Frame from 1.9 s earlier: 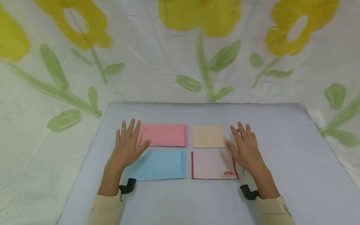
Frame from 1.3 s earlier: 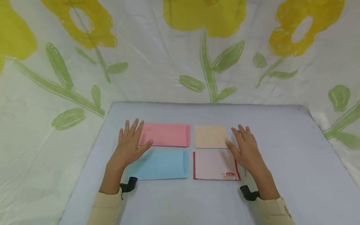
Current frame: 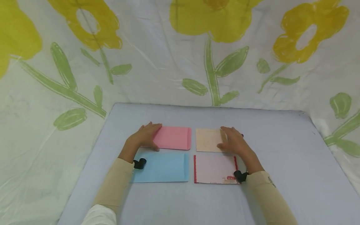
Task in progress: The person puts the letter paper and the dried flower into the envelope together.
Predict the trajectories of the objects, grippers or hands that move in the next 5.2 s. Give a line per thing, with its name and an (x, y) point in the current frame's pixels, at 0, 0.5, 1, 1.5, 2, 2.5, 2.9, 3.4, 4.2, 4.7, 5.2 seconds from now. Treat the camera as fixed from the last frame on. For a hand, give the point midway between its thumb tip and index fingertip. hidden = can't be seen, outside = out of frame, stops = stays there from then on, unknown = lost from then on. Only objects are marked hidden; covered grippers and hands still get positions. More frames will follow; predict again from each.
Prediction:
beige letter paper: (212, 141) (213, 140) (212, 136) (205, 139) (204, 140) (202, 139) (200, 138) (200, 138) (198, 138) (195, 138) (193, 138)
right hand: (218, 136) (222, 136) (221, 135) (213, 138) (212, 140) (210, 138) (209, 134) (212, 130) (209, 133) (207, 134) (202, 134)

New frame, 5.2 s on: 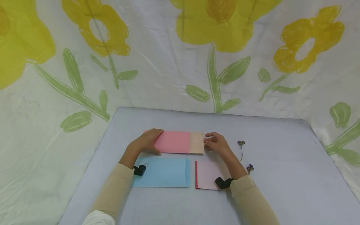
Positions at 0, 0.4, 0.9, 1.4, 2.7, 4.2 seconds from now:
right hand: (204, 139) (200, 139) (196, 139) (194, 139) (189, 139) (185, 136)

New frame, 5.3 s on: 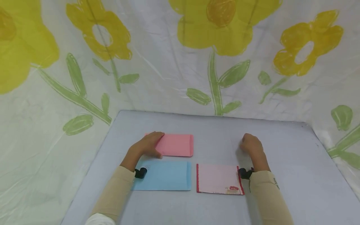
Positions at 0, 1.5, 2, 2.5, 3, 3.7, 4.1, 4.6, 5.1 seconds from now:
short dried flower: hidden (216, 143) (207, 144) (202, 145) (197, 145) (192, 144) (191, 145) hidden hidden
right hand: (242, 145) (221, 141) (212, 142) (206, 143) (201, 142) (192, 142) (189, 142) (187, 141) (187, 138)

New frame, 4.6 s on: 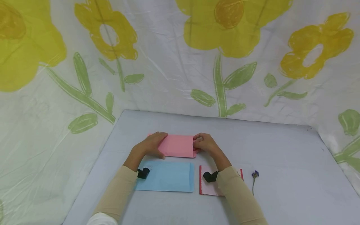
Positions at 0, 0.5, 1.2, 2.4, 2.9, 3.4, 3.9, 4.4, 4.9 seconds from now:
pale pink letter paper with red edges: (210, 185) (210, 185) (210, 185) (222, 182) (226, 174) (217, 181) (214, 181) (211, 181) (209, 180)
right hand: (191, 142) (191, 139) (202, 147) (234, 178) (243, 170) (234, 178) (229, 180) (226, 177) (230, 172)

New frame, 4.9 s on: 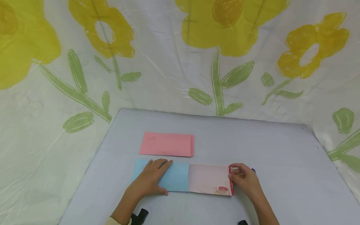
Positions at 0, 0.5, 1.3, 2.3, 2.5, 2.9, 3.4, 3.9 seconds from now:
pale pink letter paper with red edges: (209, 179) (206, 178) (203, 178) (198, 178) stops
right hand: (228, 171) (228, 170) (223, 171) (213, 175) (211, 175) (208, 175) stops

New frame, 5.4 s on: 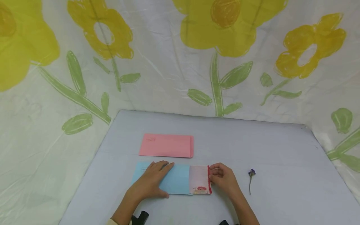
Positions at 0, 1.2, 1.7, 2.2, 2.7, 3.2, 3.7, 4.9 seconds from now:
long-stemmed purple dried flower: (250, 179) (250, 179) (250, 179) (250, 179) (250, 179) (250, 182) (220, 178) (195, 175)
right hand: (207, 173) (196, 174) (193, 175) (195, 174) (248, 168) (245, 174) (225, 170) (196, 177)

